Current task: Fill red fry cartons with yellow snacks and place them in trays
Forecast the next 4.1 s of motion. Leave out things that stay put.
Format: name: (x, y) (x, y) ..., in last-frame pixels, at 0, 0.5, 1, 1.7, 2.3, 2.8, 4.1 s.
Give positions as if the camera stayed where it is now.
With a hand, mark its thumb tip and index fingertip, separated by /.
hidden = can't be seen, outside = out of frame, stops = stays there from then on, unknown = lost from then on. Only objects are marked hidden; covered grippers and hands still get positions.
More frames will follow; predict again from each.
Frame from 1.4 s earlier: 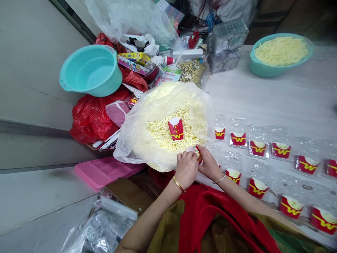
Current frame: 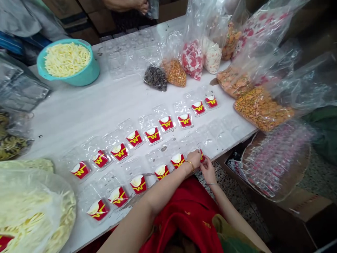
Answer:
red fry carton with yellow W: (202, 157) (191, 167) hidden hidden hidden hidden hidden
stack of red fry cartons: (4, 242) (4, 242) outside outside outside stops
left hand: (200, 160)/(200, 158) (154, 172)/(154, 166) outside outside outside outside/(21, 251) outside

